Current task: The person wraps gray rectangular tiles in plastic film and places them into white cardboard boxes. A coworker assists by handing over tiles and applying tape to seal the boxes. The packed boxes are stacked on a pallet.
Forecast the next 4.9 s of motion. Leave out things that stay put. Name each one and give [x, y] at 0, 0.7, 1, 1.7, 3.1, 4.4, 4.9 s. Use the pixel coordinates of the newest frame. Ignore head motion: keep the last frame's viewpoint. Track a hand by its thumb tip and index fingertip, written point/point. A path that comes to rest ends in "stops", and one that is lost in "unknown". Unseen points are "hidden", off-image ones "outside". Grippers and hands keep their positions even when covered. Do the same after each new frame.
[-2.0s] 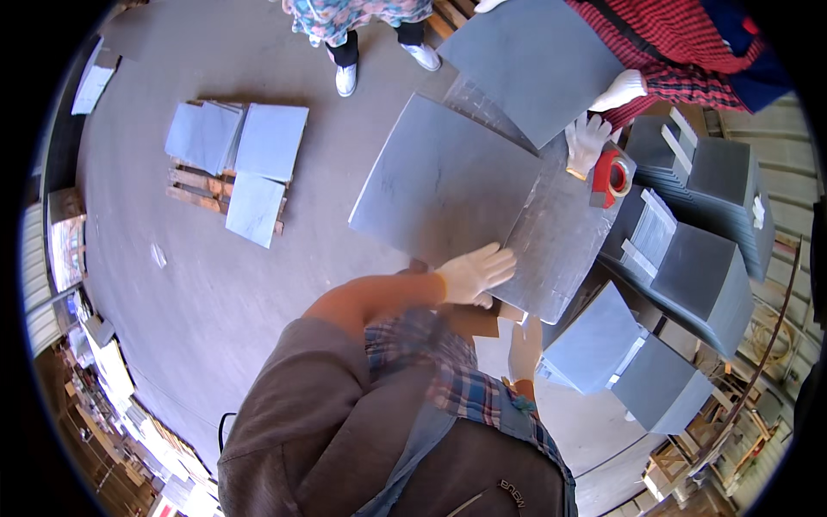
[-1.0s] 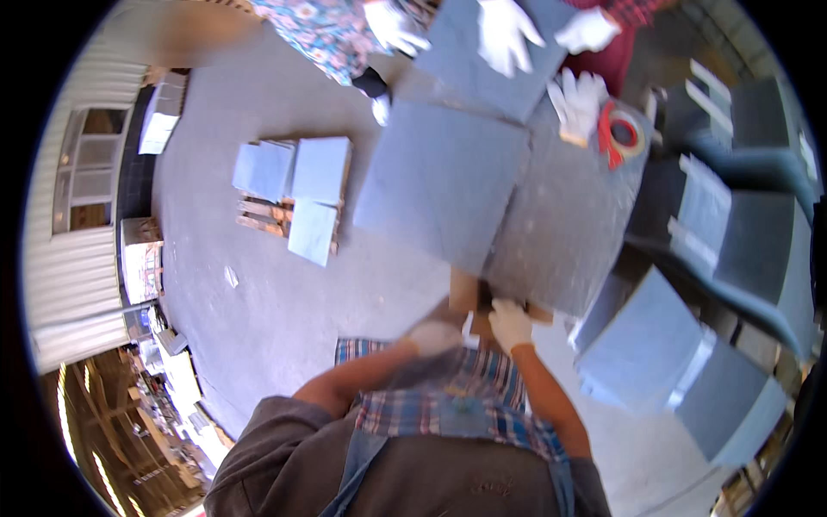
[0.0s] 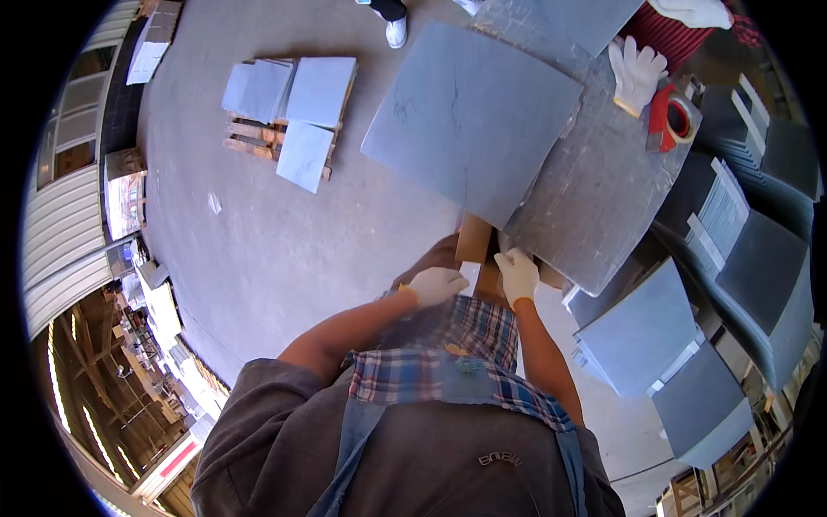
clear plastic film sheet: hidden [487, 280] [494, 290] [451, 269] [468, 259] [445, 163] [437, 160]
left hand: [464, 285]/[458, 285] [483, 289]/[484, 292] [487, 289]/[490, 297] [391, 259]/[393, 277] [403, 282]/[415, 199] [401, 113]/[406, 105] [387, 100]/[387, 97]
right hand: [500, 255]/[505, 261] [528, 290]/[512, 296] [507, 286]/[497, 289] [537, 273]/[538, 268] [500, 210]/[509, 222] [483, 182]/[482, 174] [502, 155]/[504, 162]

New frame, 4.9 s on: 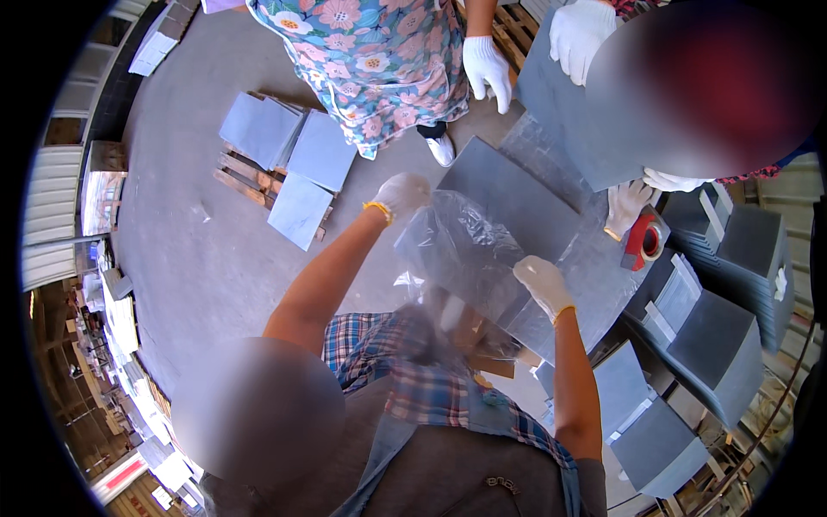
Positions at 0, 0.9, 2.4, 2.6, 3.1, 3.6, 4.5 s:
clear plastic film sheet: [463, 265] [487, 242] [495, 227] [487, 228] [477, 226] [464, 254] [460, 259]
left hand: [422, 200]/[421, 195] [472, 167]/[454, 166] [501, 205]/[506, 173] [474, 171]/[455, 144] [411, 208]/[407, 212] [422, 223]/[417, 194] [490, 316]/[501, 283]
right hand: [517, 270]/[515, 272] [559, 222]/[569, 222] [509, 226]/[523, 205] [511, 223]/[525, 202] [518, 217]/[532, 197] [550, 227]/[543, 216] [550, 228]/[561, 211]

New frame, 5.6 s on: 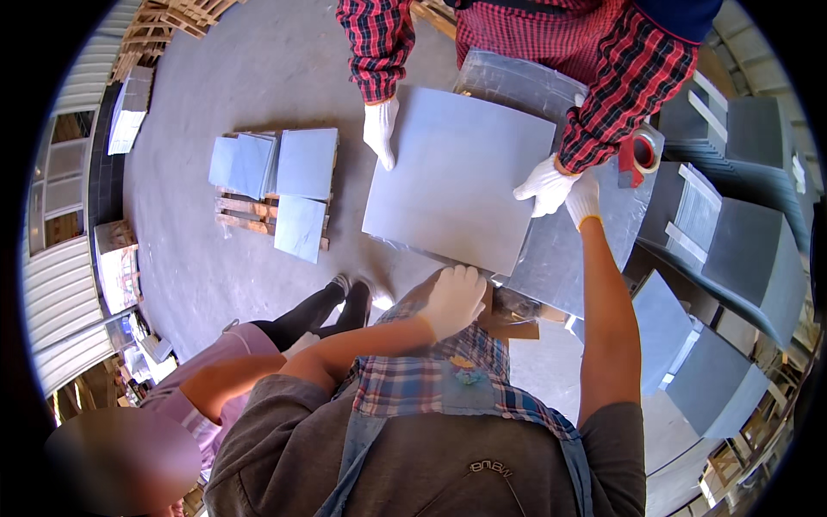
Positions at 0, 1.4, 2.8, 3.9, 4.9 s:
clear plastic film sheet: hidden [535, 309] [513, 312] [485, 216] [490, 202]
left hand: [479, 305]/[475, 291] [485, 351]/[478, 339] [456, 283]/[456, 276] [459, 138]/[450, 138] [508, 224]/[535, 195]
right hand: [574, 158]/[567, 155] [533, 324]/[534, 323] [585, 329]/[581, 318] [569, 208]/[574, 207] [583, 198]/[597, 192]

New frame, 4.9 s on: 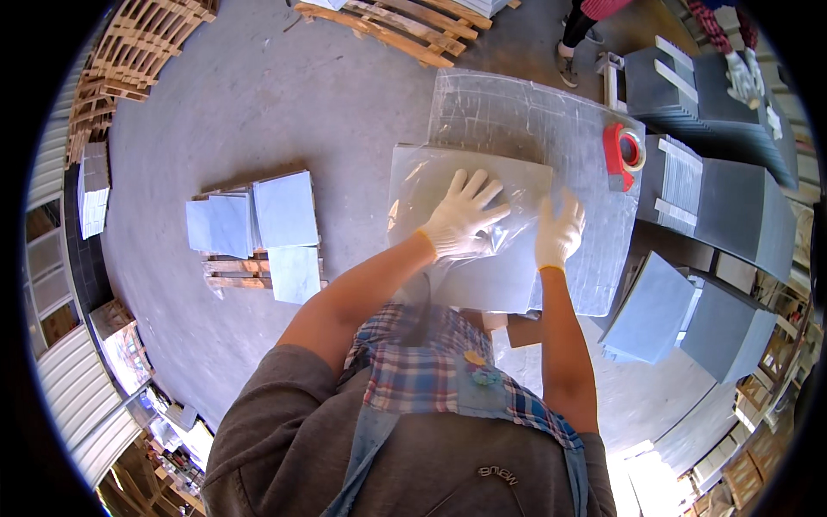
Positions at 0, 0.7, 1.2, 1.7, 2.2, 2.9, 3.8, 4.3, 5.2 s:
left hand: [486, 242]/[507, 210] [489, 249]/[516, 205] [518, 237]/[525, 203] [536, 230]/[545, 197] [532, 224]/[542, 193] [517, 200]/[524, 167] [511, 197]/[516, 163] stops
right hand: [548, 201]/[559, 192] [484, 274]/[475, 259] [505, 309]/[505, 308] [504, 298]/[512, 295] [510, 301]/[524, 290] [496, 282]/[513, 270] [488, 288]/[511, 265] stops

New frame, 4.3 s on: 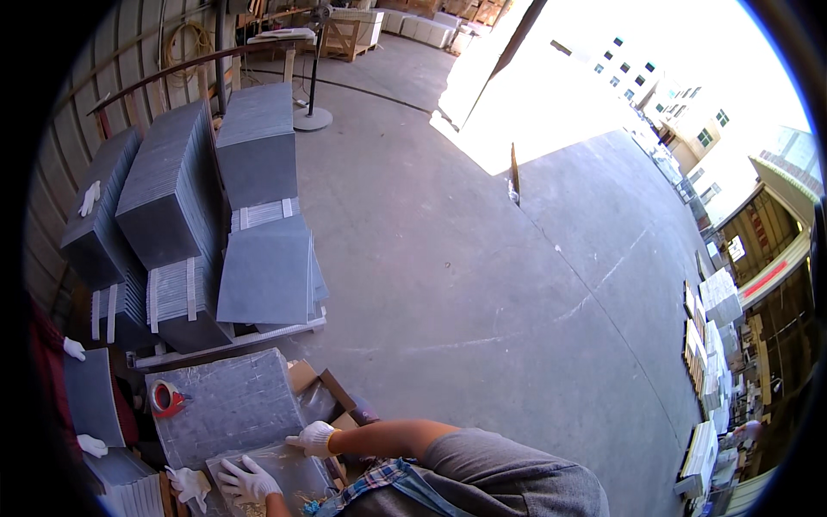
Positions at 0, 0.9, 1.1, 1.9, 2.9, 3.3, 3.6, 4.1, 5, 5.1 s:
left hand: [243, 460]/[221, 464] [246, 462]/[224, 467] [250, 456]/[228, 461] [251, 452]/[226, 458] [252, 452]/[226, 459] [252, 452]/[226, 458] [252, 452]/[228, 459] [251, 451]/[226, 458] [268, 457]/[243, 461] [272, 460]/[246, 463]
right hand: [309, 453]/[287, 438] [309, 453]/[290, 439] [316, 453]/[299, 439] [319, 445]/[300, 428] stops

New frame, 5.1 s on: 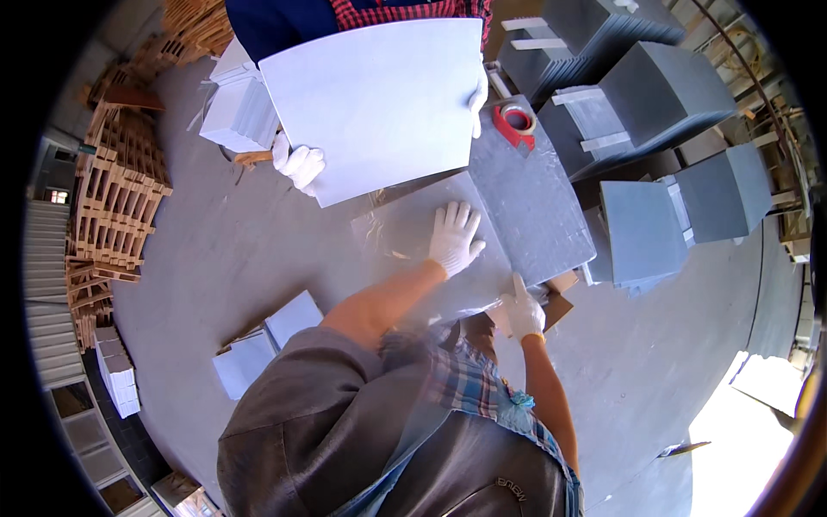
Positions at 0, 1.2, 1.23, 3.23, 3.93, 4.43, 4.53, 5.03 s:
stack of gray square tiles: [433, 248] [433, 248] [433, 248] [433, 248] [442, 252] [479, 243] [492, 233] [553, 262]
left hand: [483, 244]/[476, 214] [486, 256]/[489, 239] [487, 257]/[489, 241] [392, 283]/[384, 278] [398, 282]/[404, 283] [473, 293]/[446, 263] [502, 287]/[474, 248] [525, 283]/[605, 251]
right hand: [505, 296]/[517, 275] [503, 294]/[506, 261] [503, 294]/[507, 263] [514, 309]/[531, 294] [495, 304]/[521, 272] [467, 326]/[517, 285] [480, 315]/[533, 281] [529, 289]/[572, 273]

